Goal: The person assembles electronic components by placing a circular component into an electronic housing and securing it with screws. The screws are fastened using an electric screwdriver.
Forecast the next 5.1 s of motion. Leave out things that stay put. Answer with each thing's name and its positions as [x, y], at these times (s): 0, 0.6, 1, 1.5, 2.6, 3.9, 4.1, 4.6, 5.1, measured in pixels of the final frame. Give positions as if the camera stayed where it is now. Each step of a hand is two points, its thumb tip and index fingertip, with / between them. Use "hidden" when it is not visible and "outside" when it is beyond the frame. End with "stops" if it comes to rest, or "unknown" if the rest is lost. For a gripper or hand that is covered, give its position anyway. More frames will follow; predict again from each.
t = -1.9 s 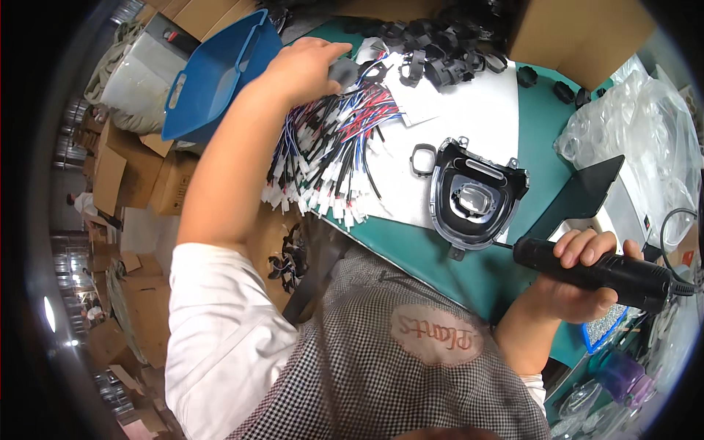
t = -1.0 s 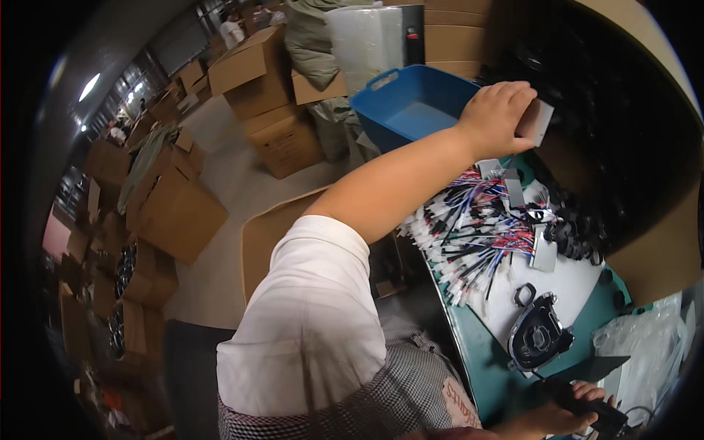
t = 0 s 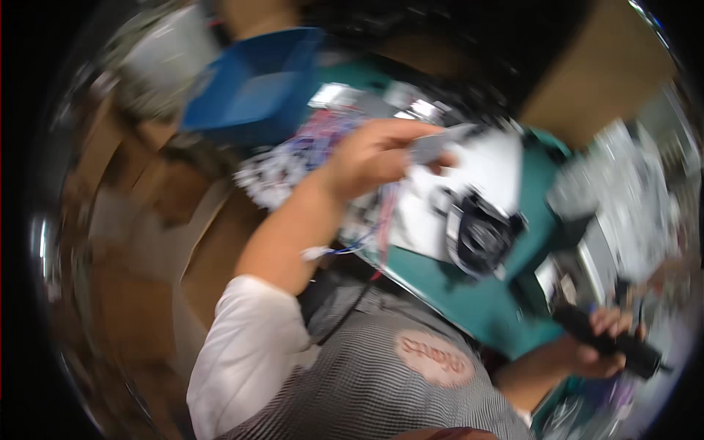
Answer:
black electric screwdriver: [607, 338] [608, 344] [609, 331] [601, 316] [598, 314] [585, 268] [583, 264] [581, 252] [621, 332]
square LED board with wires: [438, 144] [471, 222] [478, 226] [487, 229] [491, 224] [495, 234] [494, 234] [498, 237] [492, 238]
left hand: [408, 166]/[448, 139] [449, 254]/[463, 193] [456, 258]/[469, 197] [468, 254]/[486, 205] [503, 300]/[509, 290] [484, 252]/[501, 212] stops
right hand: [618, 370]/[642, 319] [615, 370]/[642, 331] [619, 350]/[643, 310] [626, 358]/[645, 292] [632, 356]/[651, 286] [612, 315]/[628, 242] [607, 309]/[623, 235] [583, 274]/[604, 208] [640, 371]/[664, 315]

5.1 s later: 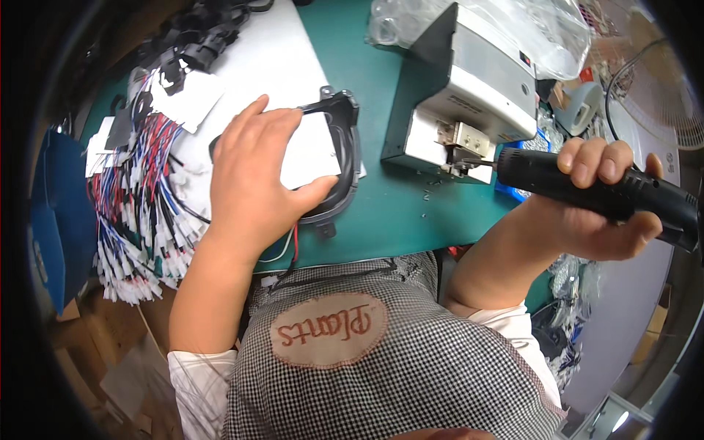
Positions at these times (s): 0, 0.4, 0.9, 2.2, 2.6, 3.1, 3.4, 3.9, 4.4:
black electric screwdriver: [596, 189] [580, 182] [526, 175] [261, 168] [175, 221] [314, 145] [549, 170] [500, 139] [468, 149]
black plastic lamp housing: [319, 159] [319, 159] [319, 159] [319, 159] [319, 159] [317, 161] [242, 221] [224, 301] hidden
square LED board with wires: [307, 151] [309, 150] [298, 151] [296, 147] [287, 148] [299, 146] [228, 222] hidden hidden
left hand: [313, 178]/[299, 117] [309, 176]/[299, 114] [287, 196]/[267, 126] [305, 187]/[278, 120] [301, 185]/[274, 127] [312, 181]/[281, 123] [252, 251]/[196, 194] [228, 326]/[211, 326] [138, 319]/[144, 324]
right hand: [651, 256]/[660, 154] [630, 225]/[626, 136] [619, 257]/[610, 89] [382, 350]/outside [256, 322]/[132, 104] [335, 217]/[331, 0] [643, 254]/[646, 125] [612, 195]/[577, 68] [544, 189]/[513, 62]

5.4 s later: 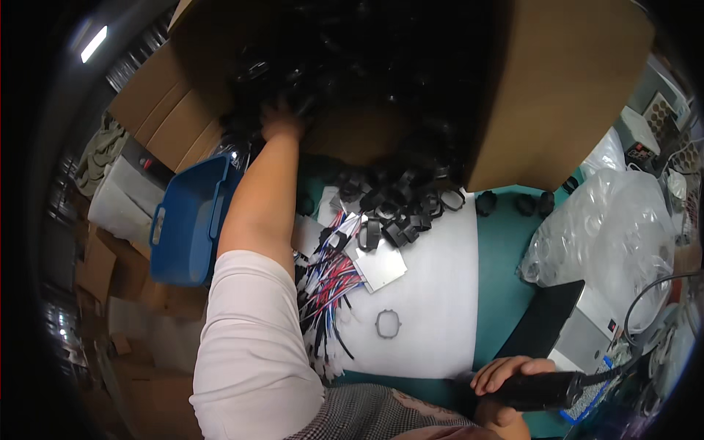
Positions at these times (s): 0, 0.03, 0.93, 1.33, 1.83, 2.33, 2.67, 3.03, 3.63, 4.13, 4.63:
black electric screwdriver: [533, 390] [533, 392] [551, 410] [572, 423] [575, 413] [575, 414] [567, 414] [554, 409] [548, 403] stops
clear plastic lens: hidden hidden hidden hidden hidden [623, 253] [476, 324] [437, 351] stops
left hand: [311, 120]/[280, 96] [311, 119]/[281, 96] [420, 304]/[425, 294] [531, 288]/[537, 277] [611, 210]/[615, 205] [629, 255]/[621, 237] [479, 315]/[472, 303] [428, 340]/[424, 341] [425, 364]/[430, 349] [366, 242]/[353, 224] [353, 242]/[352, 230]
right hand: [512, 405]/[528, 363] [505, 410]/[529, 361] outside/[572, 371] outside/[580, 389] outside/[577, 388] outside/[579, 380] [562, 439]/[592, 368] outside/[596, 367] outside/[592, 363] [563, 426]/[588, 356] [558, 428]/[588, 354]

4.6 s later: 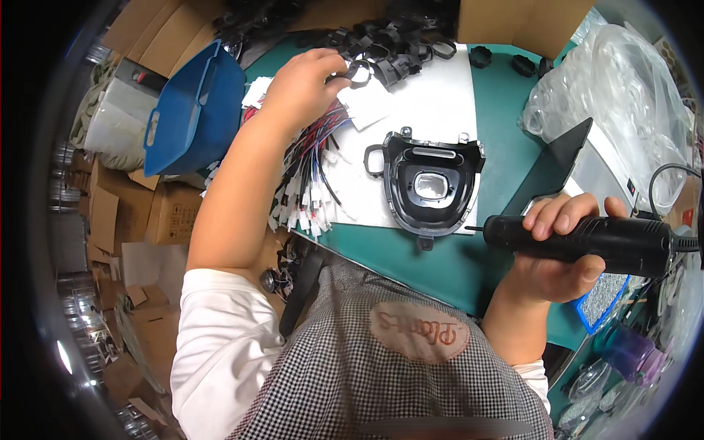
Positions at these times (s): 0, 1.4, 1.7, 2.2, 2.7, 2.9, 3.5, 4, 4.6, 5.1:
black electric screwdriver: [577, 241] [572, 238] [571, 233] [573, 237] [604, 289] [621, 322] [616, 321] [614, 314] [567, 249] [558, 204]
black plastic ring: [357, 74] [432, 183] [432, 183] [432, 183] [432, 183] [432, 183] [432, 183] [432, 183] hidden hidden
square LED board with wires: hidden hidden hidden [309, 54] [173, 93] [291, 120] [353, 155] [361, 160] [432, 182] [443, 180]
left hand: [341, 79]/[340, 68] [386, 152]/[394, 130] [358, 119]/[387, 90] [315, 78]/[312, 11] [144, 130]/[202, 51] [278, 161]/[303, 86] [348, 195]/[361, 127] [359, 200]/[370, 130] [433, 204]/[433, 151] [443, 203]/[444, 150]
right hand: [600, 279]/[615, 186] [601, 276]/[613, 186] [596, 262]/[608, 178] [598, 268]/[612, 183] [622, 356]/[666, 255] [625, 384]/[674, 307] [621, 375]/[665, 296] [617, 369]/[669, 283] [608, 349]/[646, 207] [603, 264]/[608, 145]

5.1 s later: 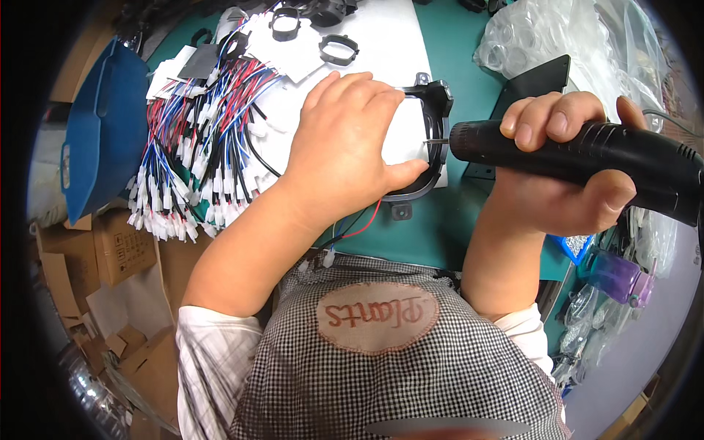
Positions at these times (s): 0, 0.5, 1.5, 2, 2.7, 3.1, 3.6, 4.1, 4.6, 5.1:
black electric screwdriver: [577, 157] [572, 166] [626, 247] [600, 234] [508, 140] [461, 96] [548, 168] [585, 200] [576, 195] [551, 171]
black plastic lamp housing: [412, 143] [412, 143] [412, 143] [412, 143] [412, 143] [412, 143] [403, 164] [218, 302] [239, 271] hidden
square LED board with wires: [403, 132] [406, 130] [407, 143] [403, 138] [398, 130] [395, 141] [405, 138] [215, 284] hidden hidden
left hand: [407, 159]/[400, 96] [408, 159]/[404, 98] [399, 167]/[410, 105] [382, 174]/[377, 99] [388, 173]/[381, 107] [396, 174]/[382, 110] [393, 176]/[382, 109] [205, 313]/[207, 270] [259, 274]/[255, 273] [195, 147]/[209, 126]
right hand: [635, 227]/[630, 96] [567, 251]/[596, 51] [656, 296]/[671, 213] [642, 341]/[693, 210] [510, 233]/outside [380, 199]/outside [613, 247]/[603, 54] [660, 295]/[675, 148] [635, 253]/[631, 136] [579, 203]/[578, 113]

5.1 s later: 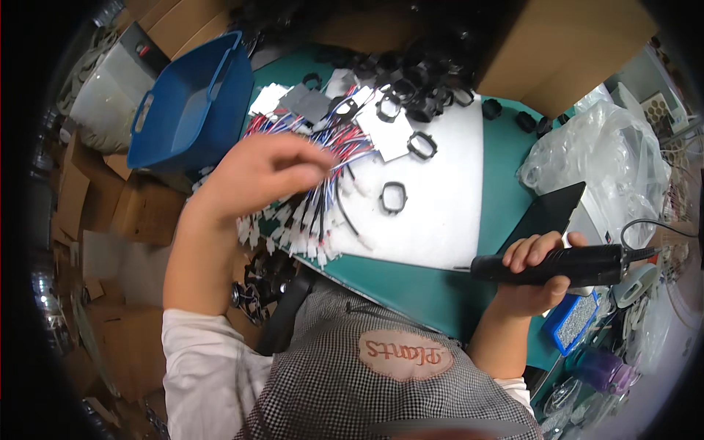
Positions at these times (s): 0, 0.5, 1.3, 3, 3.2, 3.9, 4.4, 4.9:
black electric screwdriver: [550, 266] [564, 268] [582, 292] [608, 317] [594, 315] [582, 306] [580, 300] [572, 296]
black plastic lamp housing: hidden hidden [459, 197] [444, 235] stops
clear plastic lens: hidden hidden hidden [572, 185] [458, 231] [447, 236] stops
black plastic ring: [421, 145] [421, 145] [421, 145] [421, 145] [421, 145] [421, 145] [443, 145] [436, 233]
left hand: [317, 179]/[324, 166] outside [425, 227]/[444, 207] [566, 178]/[569, 164] [456, 219]/[453, 209] [430, 178]/[436, 168] [428, 161]/[427, 145] [424, 247]/[426, 240]
right hand: [564, 288]/[578, 228] [542, 292]/[563, 239] [574, 327]/[590, 256] [594, 355]/[617, 282] [596, 357]/[622, 284] [584, 361]/[618, 275] [591, 353]/[616, 266] [590, 342]/[617, 257]

